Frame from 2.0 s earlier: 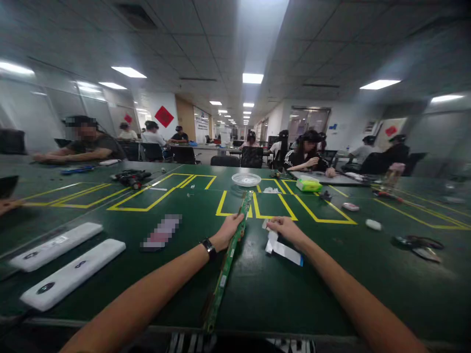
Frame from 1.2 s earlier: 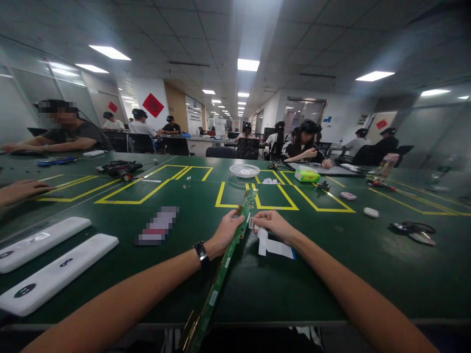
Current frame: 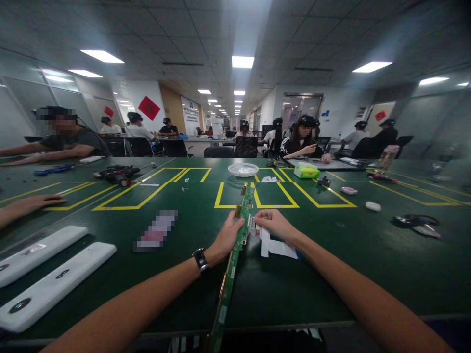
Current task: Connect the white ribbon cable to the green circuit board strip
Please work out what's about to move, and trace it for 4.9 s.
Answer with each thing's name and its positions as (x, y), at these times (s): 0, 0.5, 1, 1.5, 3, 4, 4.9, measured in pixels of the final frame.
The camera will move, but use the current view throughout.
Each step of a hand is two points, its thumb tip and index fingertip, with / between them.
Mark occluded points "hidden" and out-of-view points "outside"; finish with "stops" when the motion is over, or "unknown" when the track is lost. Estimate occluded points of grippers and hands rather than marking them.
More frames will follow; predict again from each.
green circuit board strip: (235, 251) (235, 251) (239, 251) (240, 251) (243, 245) (275, 203) (277, 201)
white ribbon cable: (274, 246) (273, 246) (275, 244) (273, 241) (277, 238) (296, 217) (307, 214)
left hand: (247, 218)/(247, 215) (247, 218)/(247, 215) (249, 221)/(249, 218) (251, 221)/(252, 215) (247, 215)/(251, 212) (251, 236)/(256, 228) (251, 237)/(255, 231)
right hand: (253, 220)/(254, 223) (253, 220)/(254, 224) (254, 219)/(255, 223) (253, 217)/(255, 219) (257, 215)/(258, 218) (291, 205)/(293, 202) (303, 203)/(305, 199)

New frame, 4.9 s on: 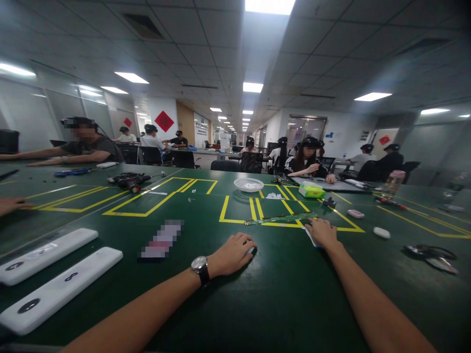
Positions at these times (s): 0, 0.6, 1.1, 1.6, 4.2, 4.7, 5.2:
green circuit board strip: (280, 220) (278, 221) (264, 232) (260, 253) (263, 256) stops
smartphone: (162, 240) (162, 240) (162, 240) (162, 240) (162, 240) (162, 240) (171, 232)
left hand: (254, 255)/(259, 250) (254, 255)/(258, 250) (248, 240)/(252, 238) (246, 240)/(251, 237) unknown
right hand: (307, 224)/(309, 220) (282, 223)/(281, 220) (271, 228)/(271, 221) (257, 241)/(254, 235) unknown

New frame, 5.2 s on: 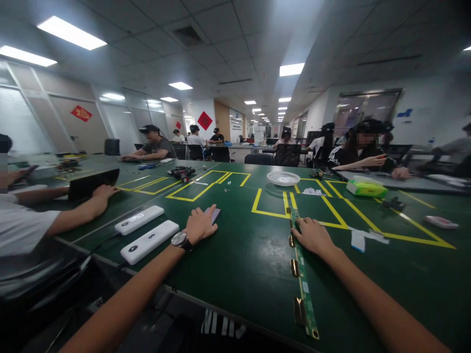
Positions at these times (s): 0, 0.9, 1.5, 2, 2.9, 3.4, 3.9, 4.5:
green circuit board strip: (298, 253) (298, 253) (279, 224) (271, 253) (258, 250) stops
white ribbon cable: (364, 238) (364, 238) (364, 238) (364, 238) (314, 247) (293, 259) (295, 264) (294, 267)
smartphone: (211, 216) (201, 208) stops
left hand: (216, 223)/(214, 204) (246, 215)/(247, 198) (280, 223)/(278, 214) (274, 218)/(272, 216) (273, 215)/(271, 221) (275, 217)/(274, 221) (269, 212)/(267, 216) (269, 212)/(266, 216)
right hand: (292, 229)/(296, 223) (285, 229)/(290, 223) (289, 230)/(286, 222) (295, 222)/(292, 216) (304, 231)/(307, 226) (288, 234)/(291, 234) (275, 238)/(279, 246) (274, 240)/(279, 249)

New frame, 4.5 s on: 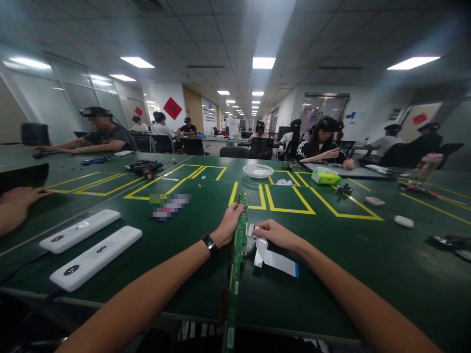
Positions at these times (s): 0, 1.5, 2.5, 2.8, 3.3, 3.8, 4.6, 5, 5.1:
green circuit board strip: (238, 249) (238, 250) (237, 252) (238, 251) (238, 247) (260, 221) (281, 205) stops
white ribbon cable: (272, 257) (274, 254) (276, 261) (277, 261) (274, 256) (292, 232) (292, 227) stops
left hand: (246, 205)/(244, 209) (248, 206)/(246, 210) (250, 208)/(248, 210) (250, 209)/(248, 212) (244, 200)/(256, 212) (228, 192)/(234, 197) (255, 229)/(259, 220) stops
right hand: (252, 233)/(257, 241) (251, 233)/(256, 241) (250, 235)/(256, 244) (250, 235)/(256, 244) (252, 228)/(256, 239) (280, 206)/(278, 216) (287, 213)/(290, 209) stops

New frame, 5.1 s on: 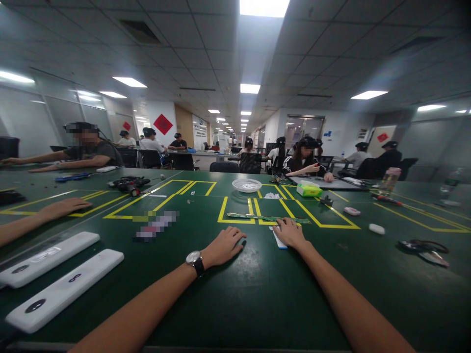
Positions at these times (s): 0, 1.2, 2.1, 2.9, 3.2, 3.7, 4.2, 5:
green circuit board strip: (268, 218) (243, 243) (236, 241) (226, 247) (221, 250) (218, 257) (221, 258) (227, 259)
white ribbon cable: (279, 239) (279, 239) (270, 246) (268, 250) (270, 253) (258, 259) (256, 258) (260, 256)
left hand: (244, 246)/(248, 238) (238, 232)/(240, 227) (241, 242)/(246, 238) (239, 237)/(240, 223) (239, 226)/(240, 222) (236, 224)/(235, 226) (236, 220)/(235, 225) (241, 226)/(244, 226)
right hand: (274, 225)/(278, 220) (259, 236)/(254, 231) (263, 231)/(267, 227) (263, 234)/(266, 231) (261, 237)/(261, 234) (244, 236)/(248, 240) (244, 232)/(248, 238) (245, 232)/(248, 240)

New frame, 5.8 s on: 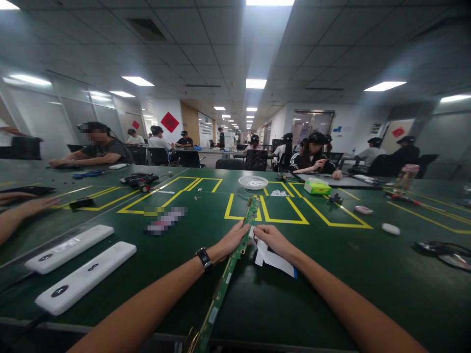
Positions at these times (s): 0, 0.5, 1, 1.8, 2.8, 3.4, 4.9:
green circuit board strip: (235, 255) (252, 231) (266, 222) (276, 216) (238, 255) (237, 257) (231, 253)
white ribbon cable: (272, 258) (285, 242) (288, 243) (283, 235) (283, 235) (283, 235) (268, 243)
left hand: (251, 224)/(254, 227) (229, 208)/(231, 208) (239, 222)/(240, 216) (248, 239)/(251, 229) (247, 240)/(247, 228) (245, 243)/(250, 225) (241, 235)/(250, 228)
right hand: (253, 230)/(256, 239) (273, 216)/(273, 227) (283, 223)/(284, 219) (283, 223)/(285, 218) (255, 244)/(249, 239) (253, 246)/(244, 236) (266, 232)/(267, 228)

